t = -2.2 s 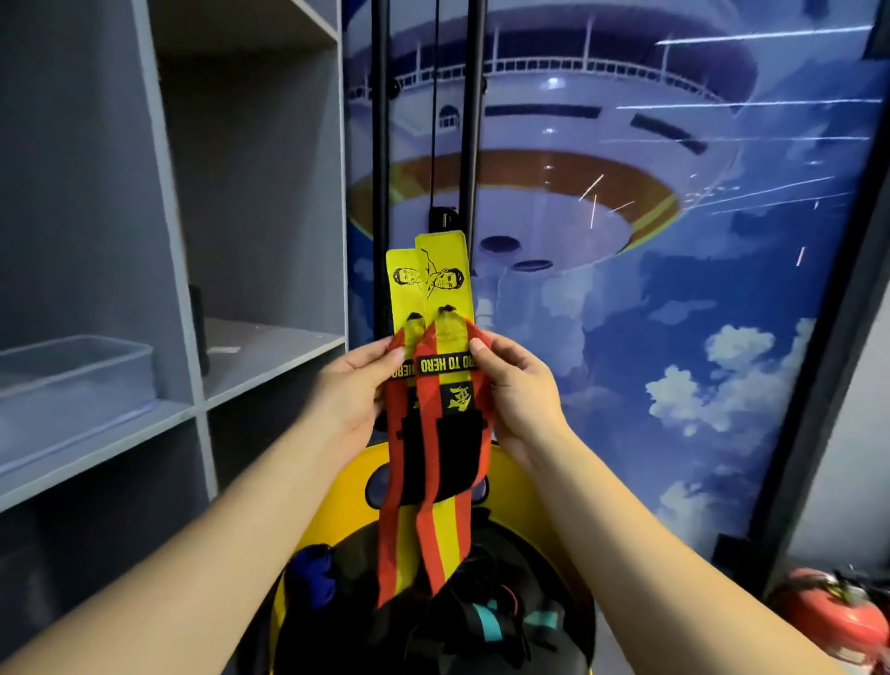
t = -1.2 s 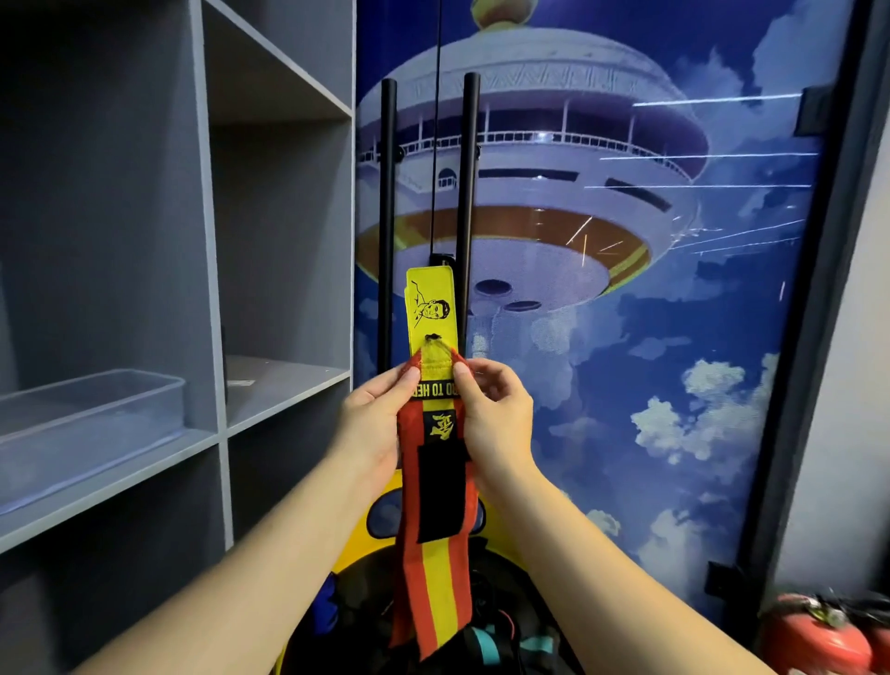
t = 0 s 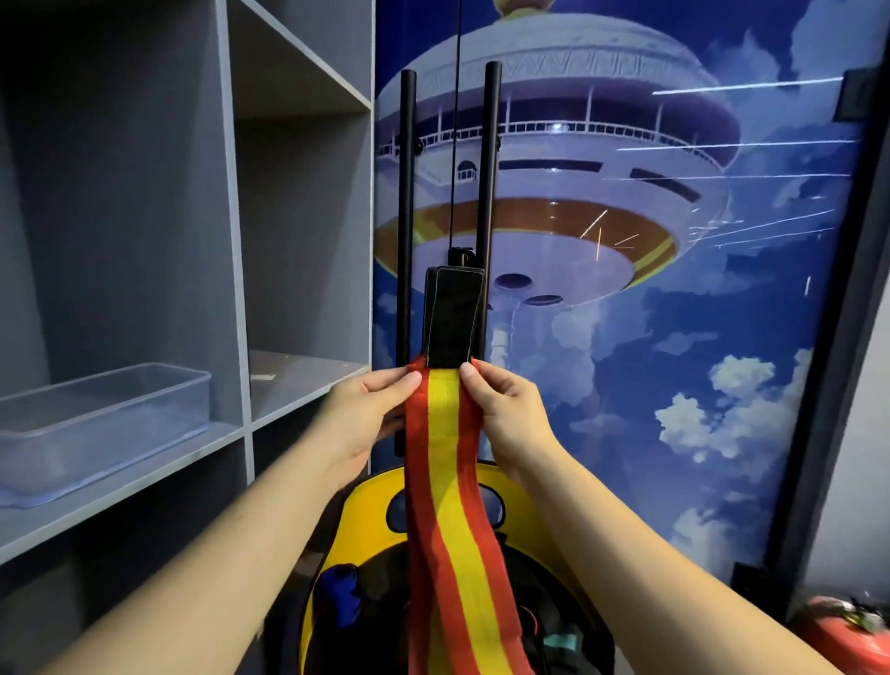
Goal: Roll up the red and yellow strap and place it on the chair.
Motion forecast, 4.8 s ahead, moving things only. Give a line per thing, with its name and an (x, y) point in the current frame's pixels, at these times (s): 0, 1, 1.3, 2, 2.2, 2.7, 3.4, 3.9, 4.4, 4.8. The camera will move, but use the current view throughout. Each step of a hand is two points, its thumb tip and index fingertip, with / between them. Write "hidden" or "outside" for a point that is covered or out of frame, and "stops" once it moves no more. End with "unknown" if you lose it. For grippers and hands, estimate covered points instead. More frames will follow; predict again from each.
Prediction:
red and yellow strap: (448, 480) (421, 656) outside outside outside outside (413, 667) (421, 666) (436, 651) (432, 619)
wide black strap: (456, 639) (456, 639) (456, 639) (456, 639) (431, 601) (435, 613) (489, 580) (481, 589) (480, 603) (480, 603)
black strap with teal stripe: (506, 638) (506, 638) (506, 638) (506, 638) (506, 638) (506, 638) (550, 579) stops
left hand: (417, 376)/(422, 368) (403, 521)/(408, 515) (403, 573)/(404, 568) (371, 582)/(371, 575) (374, 586)/(372, 580) (381, 587)/(378, 579) (403, 566)/(401, 560) (410, 563)/(410, 557) (417, 549)/(420, 544) (414, 521)/(408, 518)
right hand: (462, 367)/(454, 363) (436, 510)/(435, 515) (428, 567)/(426, 571) (435, 646)/(434, 628) outside/(426, 653) outside (531, 625)/(527, 625) (492, 588)/(486, 592) (451, 546)/(448, 551) (436, 520)/(438, 523)

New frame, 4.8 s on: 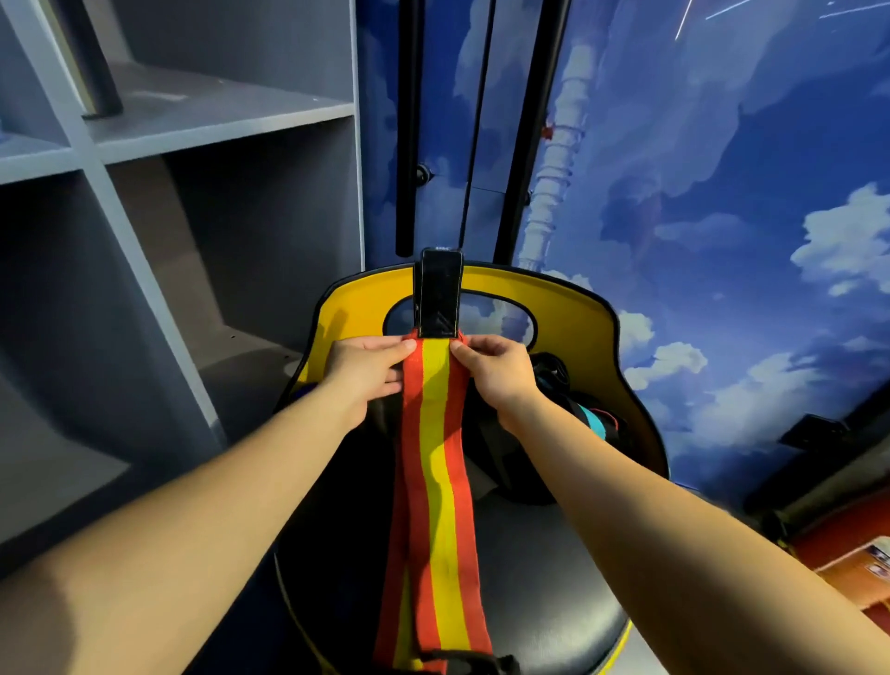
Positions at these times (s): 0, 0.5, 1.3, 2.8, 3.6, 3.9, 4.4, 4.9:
red and yellow strap: (437, 466) (425, 465) (420, 488) (420, 510) (418, 496) (417, 495) stops
left hand: (417, 341)/(409, 337) (391, 366)/(390, 363) (382, 559)/(372, 545) (396, 646)/(405, 616) (406, 608)/(410, 592) (404, 593)/(408, 581) (409, 626)/(412, 594) (403, 587)/(404, 569)
right hand: (450, 342)/(453, 346) (436, 374)/(437, 365) (461, 569)/(457, 544) (446, 652)/(439, 634) (442, 607)/(435, 598) (438, 602)/(443, 598) (444, 620)/(439, 594) (441, 592)/(448, 576)

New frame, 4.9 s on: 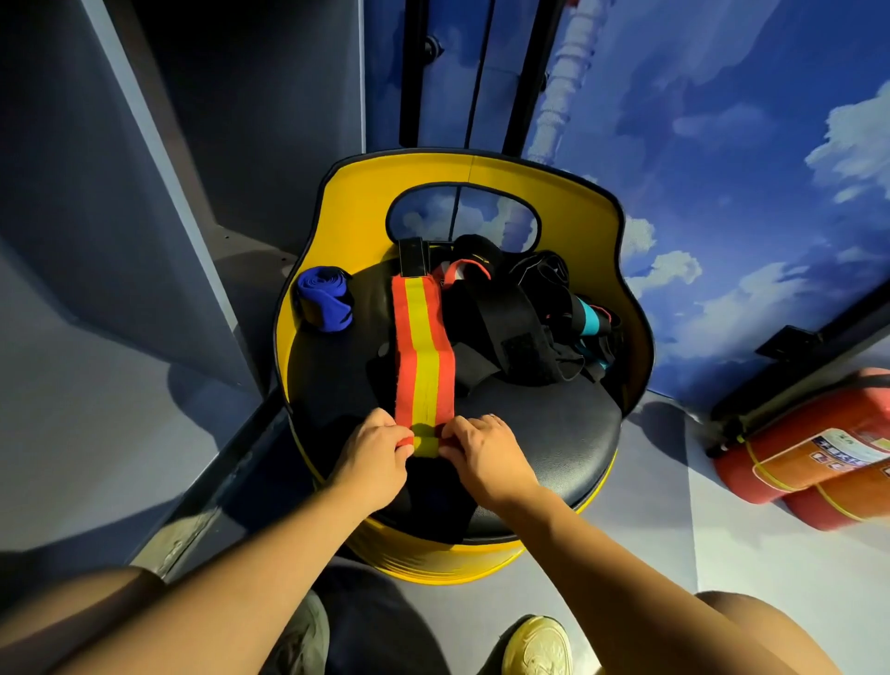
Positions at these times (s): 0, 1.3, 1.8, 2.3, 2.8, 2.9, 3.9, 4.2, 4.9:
red and yellow strap: (423, 362) (422, 365) (420, 356) (420, 363) (413, 358) (412, 355) (411, 376) (414, 368) (416, 364)
left hand: (408, 441)/(409, 430) (409, 440)/(407, 427) (410, 409)/(408, 417) (415, 446)/(403, 417) (411, 413)/(399, 403) (408, 405)/(396, 402) (392, 441)/(388, 422) (393, 413)/(386, 407) (398, 433)/(395, 403)
right hand: (442, 446)/(448, 436) (443, 446)/(441, 432) (441, 418)/(445, 417) (446, 446)/(448, 423) (443, 415)/(443, 405) (441, 403)/(450, 402) (438, 443)/(437, 412) (435, 418)/(436, 401) (437, 433)/(432, 394)

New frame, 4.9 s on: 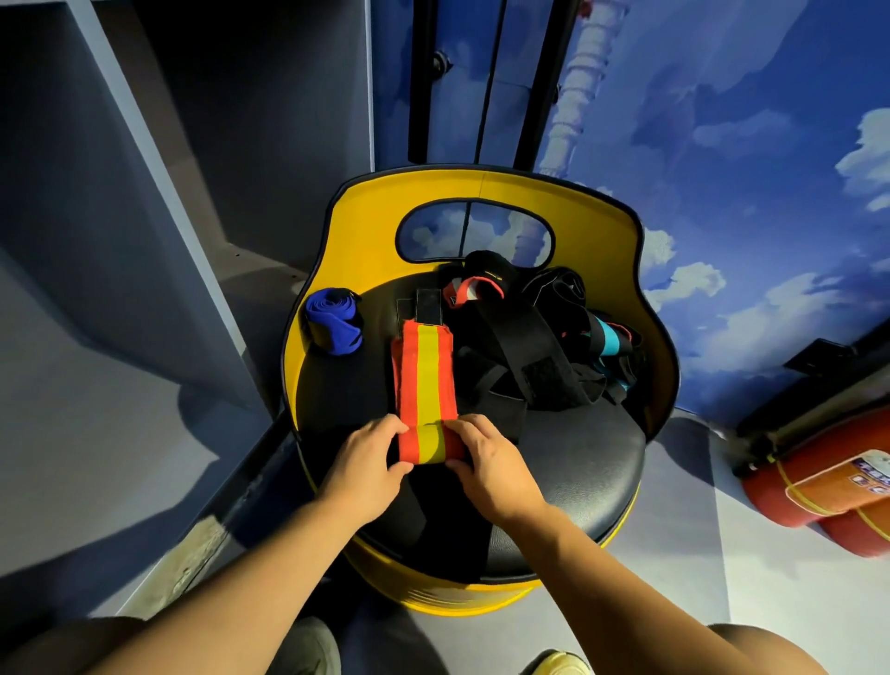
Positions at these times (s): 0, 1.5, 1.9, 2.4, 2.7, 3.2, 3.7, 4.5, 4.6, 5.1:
red and yellow strap: (428, 390) (424, 371) (425, 369) (423, 369) (424, 360) (417, 366) (392, 377) (421, 398) (421, 399) (422, 383)
left hand: (410, 463)/(407, 432) (402, 419)/(396, 396) (400, 410)/(395, 384) (396, 400)/(392, 386) (399, 374)/(392, 376) (393, 397)/(391, 373) (362, 411)/(374, 391) (400, 431)/(402, 428) (400, 430)/(403, 426) (401, 380)/(393, 391)
right hand: (451, 463)/(445, 421) (443, 419)/(450, 390) (444, 418)/(449, 392) (440, 408)/(448, 390) (440, 381)/(448, 379) (436, 413)/(440, 379) (399, 432)/(406, 393) (449, 440)/(449, 409) (450, 438)/(449, 411) (444, 392)/(453, 398)

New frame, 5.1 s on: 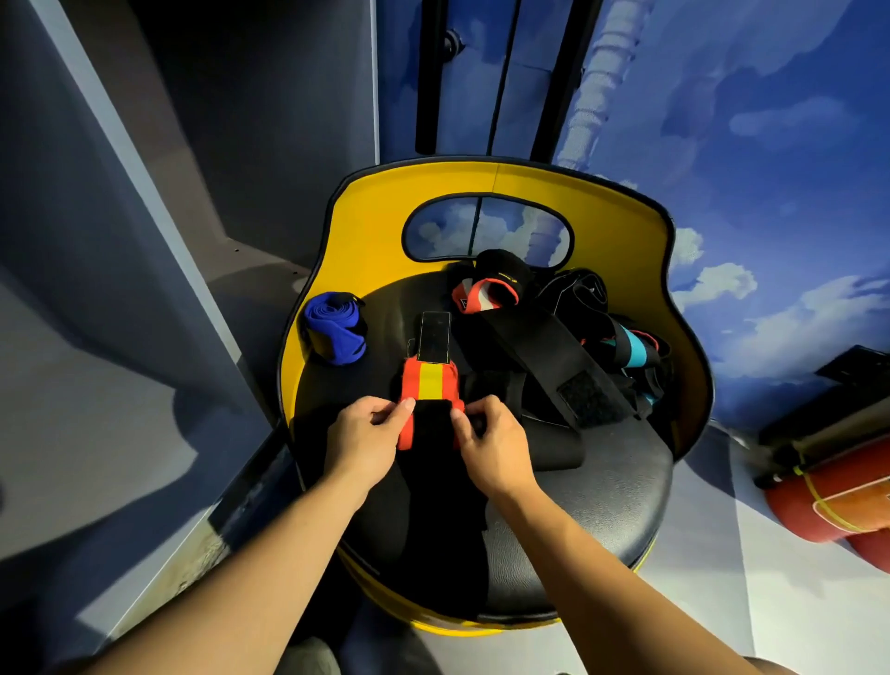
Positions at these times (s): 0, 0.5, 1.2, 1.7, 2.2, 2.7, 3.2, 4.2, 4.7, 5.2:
red and yellow strap: (431, 398) (427, 420) (426, 405) (429, 442) (428, 418) (429, 400) (483, 390) (489, 364) (504, 360) (513, 351)
left hand: (408, 395)/(399, 407) (402, 450)/(390, 422) (406, 387)/(397, 401) (412, 459)/(402, 439) (412, 393)/(396, 396) (414, 388)/(406, 380) (466, 393)/(458, 351) (465, 365)/(459, 338) (476, 357)/(473, 332) (515, 378)/(486, 322)
right hand: (455, 409)/(464, 414) (450, 461)/(457, 438) (452, 397)/(454, 408) (449, 458)/(454, 445) (449, 396)/(454, 413) (451, 397)/(448, 392) (510, 341)/(521, 320) (502, 377)/(493, 366) (512, 371)/(519, 361) (525, 364)/(537, 321)

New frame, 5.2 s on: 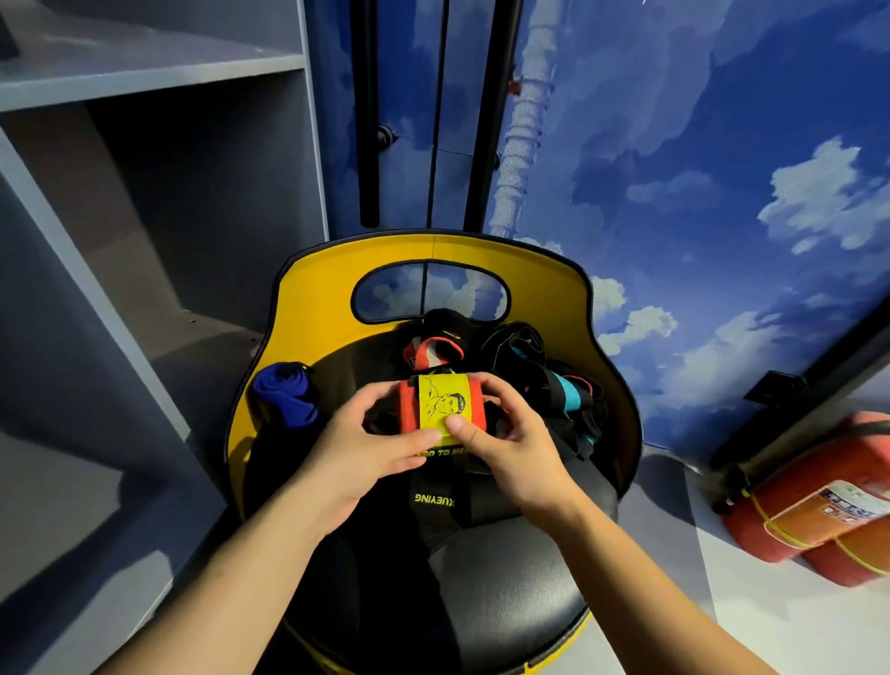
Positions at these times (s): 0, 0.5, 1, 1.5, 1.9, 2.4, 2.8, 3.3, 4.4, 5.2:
red and yellow strap: (442, 411) (443, 402) (450, 405) (431, 414) (446, 449) (447, 448) (428, 430) (433, 408) (431, 402) (426, 385)
left hand: (443, 437)/(418, 385) (438, 432)/(415, 385) (441, 452)/(406, 351) (420, 416)/(424, 388) (446, 452)/(431, 407) (442, 449)/(426, 417) (422, 427)/(404, 395) (416, 407)/(403, 377) (430, 411)/(406, 371) (426, 420)/(393, 361)
right hand: (453, 423)/(463, 381) (449, 422)/(460, 367) (470, 386)/(450, 388) (441, 429)/(449, 379) (465, 375)/(462, 374) (472, 381)/(466, 374) (453, 416)/(440, 400) (449, 400)/(457, 361) (446, 400)/(449, 360) (433, 407)/(423, 407)

